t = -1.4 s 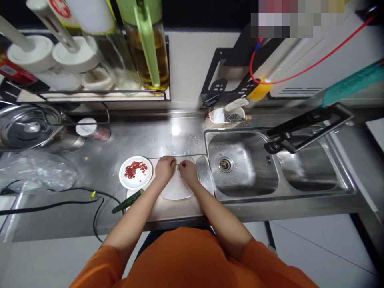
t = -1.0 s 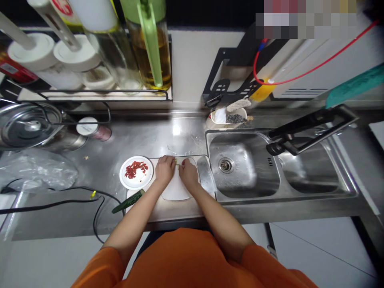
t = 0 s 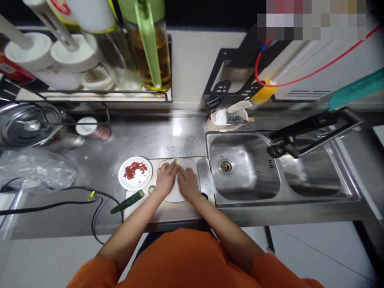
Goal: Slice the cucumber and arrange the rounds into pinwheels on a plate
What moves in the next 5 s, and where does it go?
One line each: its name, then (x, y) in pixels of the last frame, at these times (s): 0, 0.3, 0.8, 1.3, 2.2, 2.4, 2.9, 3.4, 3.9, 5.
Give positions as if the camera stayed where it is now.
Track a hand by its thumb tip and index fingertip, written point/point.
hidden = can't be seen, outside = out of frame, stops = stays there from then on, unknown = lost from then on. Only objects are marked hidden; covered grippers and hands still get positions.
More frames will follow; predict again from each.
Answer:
thin cucumber slice: hidden hidden hidden hidden (153, 189) (152, 190) (168, 185) (177, 179) (176, 166) (177, 164)
left hand: (174, 173)/(178, 164) (174, 172)/(178, 164) (168, 171)/(172, 162) (150, 194)/(149, 188) (150, 192)/(150, 191) (151, 192)/(150, 192) (168, 183)/(167, 183) (174, 180)/(175, 177) (173, 168)/(173, 167) (172, 166)/(173, 163)
right hand: (180, 179)/(176, 169) (180, 178)/(176, 169) (181, 178)/(178, 169) (187, 191)/(184, 184) (183, 195)/(180, 189) (181, 194)/(177, 191) (171, 184)/(170, 185) (178, 179)/(178, 180) (181, 165)/(180, 166) (180, 160)/(180, 162)

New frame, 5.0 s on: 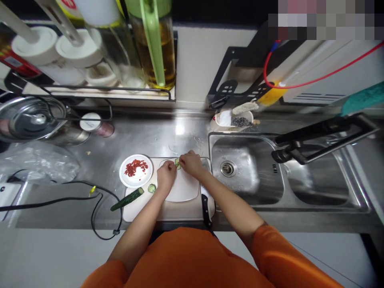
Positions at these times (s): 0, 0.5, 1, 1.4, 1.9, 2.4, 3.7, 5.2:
thin cucumber slice: hidden hidden hidden hidden hidden (152, 186) (188, 180) (193, 176)
left hand: (173, 165)/(174, 163) (174, 166)/(175, 167) (174, 166)/(176, 167) (156, 175)/(157, 173) (149, 190)/(148, 187) (148, 191)/(148, 192) (185, 183)/(184, 181) (190, 183)/(192, 180)
right hand: (181, 160)/(181, 162) (180, 161)/(181, 162) (182, 163)/(183, 164) (188, 172)/(187, 173) (184, 190)/(184, 192) (182, 192)/(182, 194) (192, 180)/(191, 182) (199, 186)/(195, 175)

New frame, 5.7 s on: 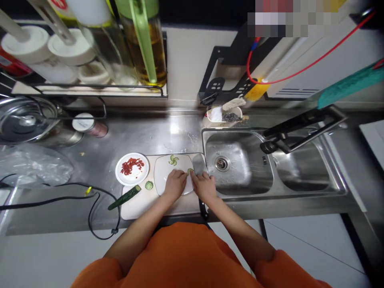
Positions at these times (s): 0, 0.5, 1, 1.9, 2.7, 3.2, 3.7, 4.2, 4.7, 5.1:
thin cucumber slice: hidden hidden (150, 185) (179, 187) (190, 173) stops
left hand: (186, 177)/(189, 175) (145, 187)/(146, 182) (147, 187)/(147, 186) (179, 180)/(179, 185) (185, 172)/(186, 170) (184, 171)/(185, 169) stops
right hand: (195, 179)/(191, 169) (187, 187)/(185, 180) (185, 190)/(183, 186) (183, 186)/(182, 187) (193, 173)/(192, 176) (193, 173)/(193, 176) (194, 173)/(194, 175) (193, 173)/(194, 174) (193, 176)/(192, 177) (193, 177)/(192, 178)

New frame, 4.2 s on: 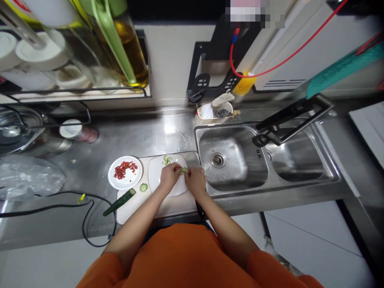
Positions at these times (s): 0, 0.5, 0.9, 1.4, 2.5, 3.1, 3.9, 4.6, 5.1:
thin cucumber slice: hidden hidden hidden hidden (144, 198) (165, 195) stops
left hand: (180, 169)/(181, 168) (180, 168)/(181, 168) (180, 168)/(181, 168) (137, 189)/(137, 186) (150, 190)/(148, 190) (168, 181)/(167, 185) (166, 186)/(168, 188) stops
right hand: (187, 171)/(188, 173) (187, 174)/(186, 176) (188, 176)/(186, 176) (185, 186)/(183, 186) (171, 190)/(170, 189) (172, 185)/(171, 187) (174, 188)/(174, 186) (176, 200)/(171, 196) (174, 202)/(172, 197)

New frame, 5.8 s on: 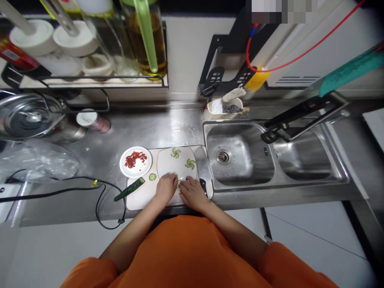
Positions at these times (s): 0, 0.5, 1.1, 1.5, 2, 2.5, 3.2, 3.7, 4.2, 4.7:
thin cucumber slice: hidden hidden (153, 176) (154, 176) (165, 178) (174, 174) (177, 178) stops
left hand: (176, 178)/(176, 180) (164, 176)/(165, 174) (152, 177)/(151, 175) (151, 178)/(151, 177) (161, 181)/(160, 180) (175, 172)/(177, 175) (175, 180)/(176, 181) stops
right hand: (181, 193)/(179, 188) (181, 192)/(179, 186) (181, 190)/(180, 186) (181, 190)/(181, 187) (173, 178)/(170, 174) (176, 174)/(175, 175) (180, 175)/(180, 177) stops

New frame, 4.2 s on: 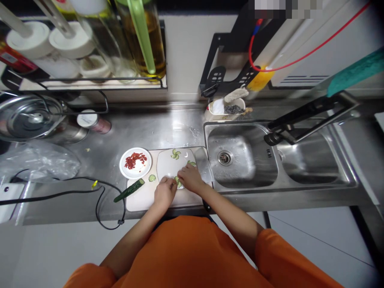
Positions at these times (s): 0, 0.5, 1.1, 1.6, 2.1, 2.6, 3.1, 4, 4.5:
thin cucumber slice: hidden hidden hidden hidden (152, 177) (152, 177) (165, 180) (163, 170) (162, 169)
left hand: (175, 183)/(176, 184) (175, 184)/(176, 185) (175, 185)/(176, 185) (153, 181)/(154, 179) (151, 180)/(150, 179) (149, 181)/(150, 180) (165, 181)/(162, 181) (161, 172)/(159, 170) (158, 170)/(159, 170)
right hand: (179, 178)/(180, 178) (180, 178)/(179, 178) (182, 178)/(183, 180) (186, 181)/(187, 183) (184, 187)/(185, 190) (183, 186)/(184, 189) (167, 178)/(166, 178) (167, 169)/(167, 172) (167, 165)/(166, 166)

